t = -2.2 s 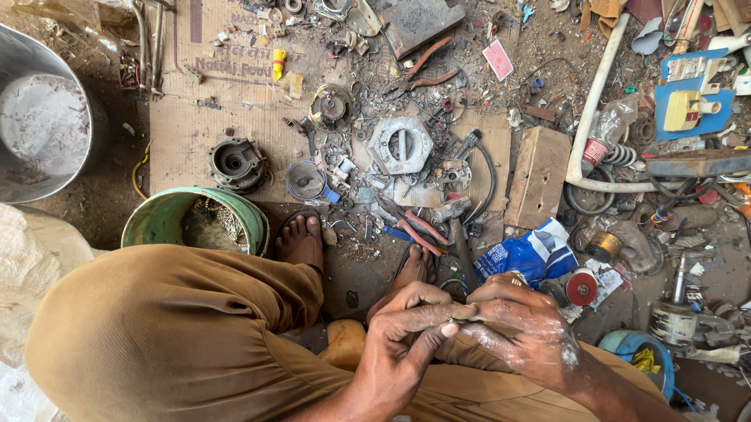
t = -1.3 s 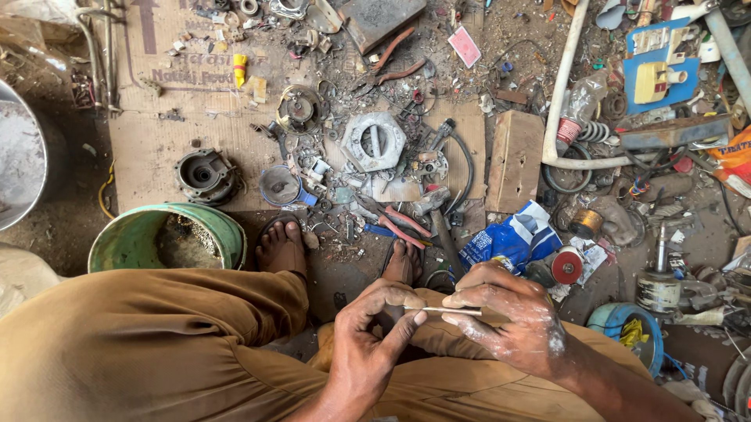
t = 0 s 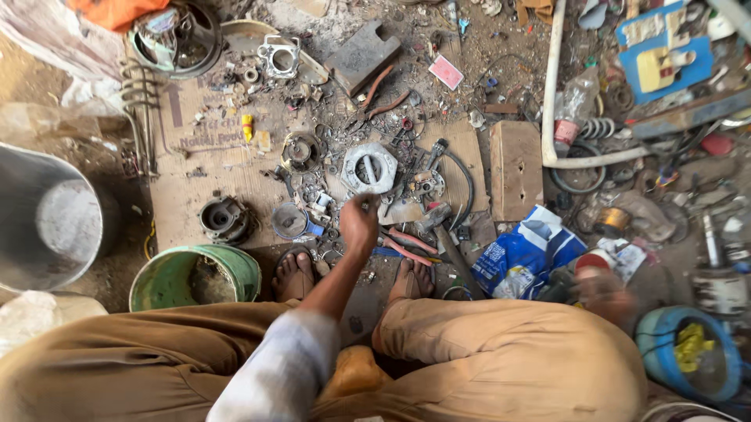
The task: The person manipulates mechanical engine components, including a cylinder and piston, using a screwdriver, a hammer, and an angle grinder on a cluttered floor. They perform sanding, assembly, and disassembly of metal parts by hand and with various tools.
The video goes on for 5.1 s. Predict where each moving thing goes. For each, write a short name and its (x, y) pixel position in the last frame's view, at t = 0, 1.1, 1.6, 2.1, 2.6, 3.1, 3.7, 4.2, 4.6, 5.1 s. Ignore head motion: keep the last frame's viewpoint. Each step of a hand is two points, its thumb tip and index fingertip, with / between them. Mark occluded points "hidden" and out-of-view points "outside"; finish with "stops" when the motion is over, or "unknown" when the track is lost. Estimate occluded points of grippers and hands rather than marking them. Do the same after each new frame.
angle grinder with red disc: hidden (594, 305) (582, 230) (555, 216) (504, 218) (439, 217) (436, 215) (438, 214) (438, 214) (448, 210)
left hand: (376, 203)/(374, 198) (428, 227)/(427, 206) (520, 313)/(524, 299) (494, 290)/(503, 270) (388, 207)/(384, 195) (383, 195)/(381, 194) stops

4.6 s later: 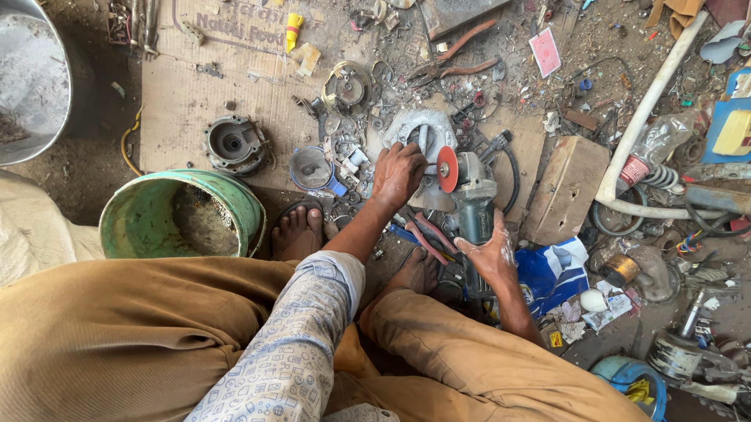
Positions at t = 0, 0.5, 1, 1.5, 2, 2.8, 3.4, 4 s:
thin metal rod: (429, 165) (436, 164) (526, 223) outside outside outside outside outside
angle grinder with red disc: (474, 211) (488, 211) (660, 299) outside outside stops
left hand: (424, 166)/(423, 167) (427, 166)/(426, 166) (610, 213)/(620, 199) outside outside outside outside outside
right hand: (458, 241)/(481, 208) (468, 244)/(494, 213) (616, 310)/(645, 292) outside outside outside outside outside

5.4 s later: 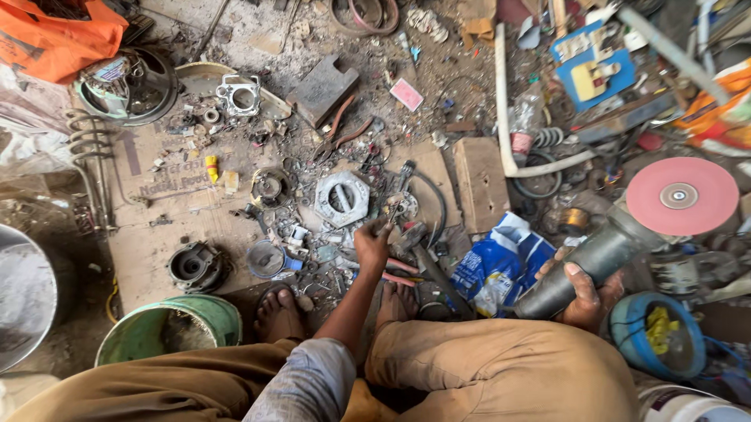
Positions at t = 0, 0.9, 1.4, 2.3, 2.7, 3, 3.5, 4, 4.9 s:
angle grinder with red disc: (610, 249) (543, 249) (567, 277) (538, 256) (537, 258) (538, 261) (535, 264) (534, 252) (534, 252)
left hand: (390, 227)/(384, 220) (478, 304)/(517, 299) (394, 218)/(398, 201) (363, 183)/(372, 175) (363, 175)/(368, 177) (362, 179)/(363, 180) (380, 200)/(385, 197) (428, 254)/(433, 249) (453, 255)/(453, 239)
right hand: (568, 264)/(589, 240) (536, 252)/(522, 244) (554, 268)/(556, 266) (517, 260)/(534, 262) (515, 260)/(531, 262) (518, 259)/(541, 265) (518, 271)/(532, 274) (530, 288)/(540, 281) outside

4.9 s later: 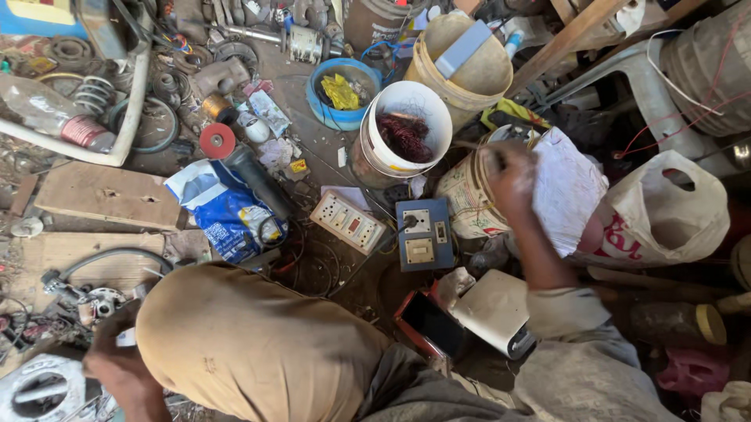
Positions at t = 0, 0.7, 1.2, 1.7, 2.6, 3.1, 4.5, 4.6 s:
small metal flange with bushing: hidden hidden (22, 268) (91, 287) (75, 283) (94, 294) outside outside
round metal cover plate: (100, 305) (100, 305) (100, 305) (97, 301) (5, 236) stops
left hand: (151, 318)/(134, 310) outside outside outside outside outside outside outside

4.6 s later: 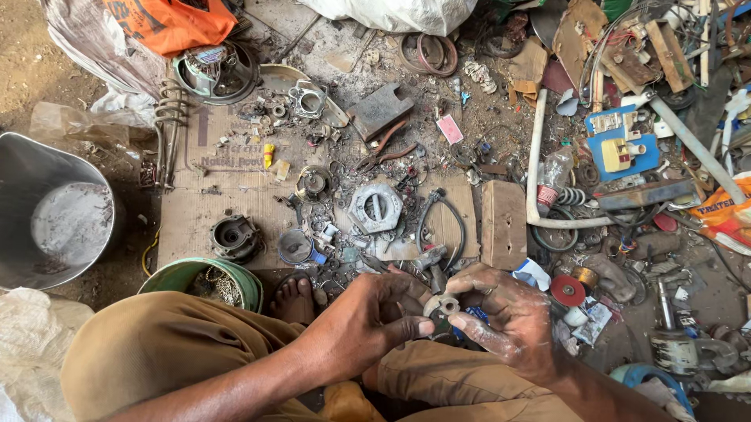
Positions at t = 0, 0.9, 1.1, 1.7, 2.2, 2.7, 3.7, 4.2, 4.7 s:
small metal flange with bushing: (442, 308) (438, 305) (437, 298) (431, 297) (435, 296) (455, 276) (389, 202) stops
left hand: (431, 331)/(430, 318) (428, 322)/(428, 314) (430, 319)/(430, 314) (415, 303)/(426, 298) (415, 299)/(428, 297) (415, 291)/(415, 264) (345, 231)/(345, 202) (350, 225)/(351, 195) (350, 225)/(351, 195)
right hand: (460, 320)/(456, 289) (446, 319)/(442, 291) (445, 314)/(443, 285) (442, 312)/(441, 283) (442, 316)/(438, 275) (450, 282)/(448, 262) (390, 212)/(387, 201) (385, 208)/(386, 195) (386, 209)/(384, 193)

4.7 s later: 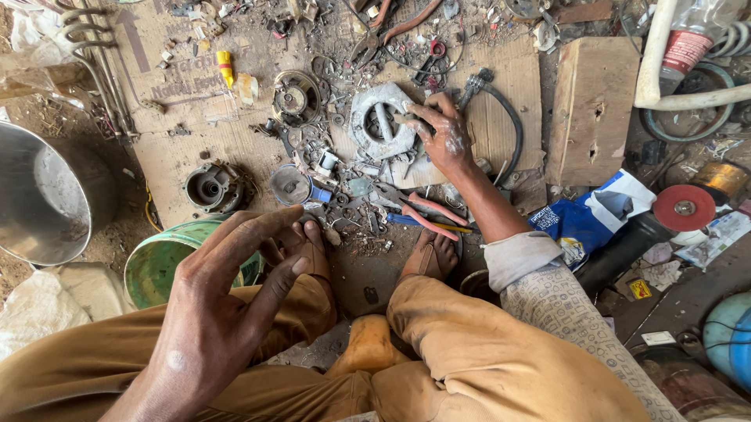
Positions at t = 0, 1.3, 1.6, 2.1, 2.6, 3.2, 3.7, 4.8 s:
hammer: (479, 216) (479, 216) (479, 216) (479, 216) (479, 216) (484, 204) (435, 170) (466, 170)
small metal flange with bushing: (410, 117) (402, 120) (402, 120) (402, 119) (401, 133) (401, 133) (401, 133) hidden
left hand: (298, 268)/(294, 213) (295, 272)/(289, 213) (295, 273)/(290, 213) (292, 271)/(288, 214) (289, 285)/(285, 220) (261, 336)/(246, 261) (227, 365)/(207, 283) (126, 348)/(79, 271)
right hand: (414, 127)/(408, 105) (413, 130)/(403, 110) (415, 127)/(406, 112) (413, 129)/(404, 110) (488, 189)/(501, 172) (487, 227)/(500, 218) (449, 193)/(460, 183) (477, 200)/(479, 200)

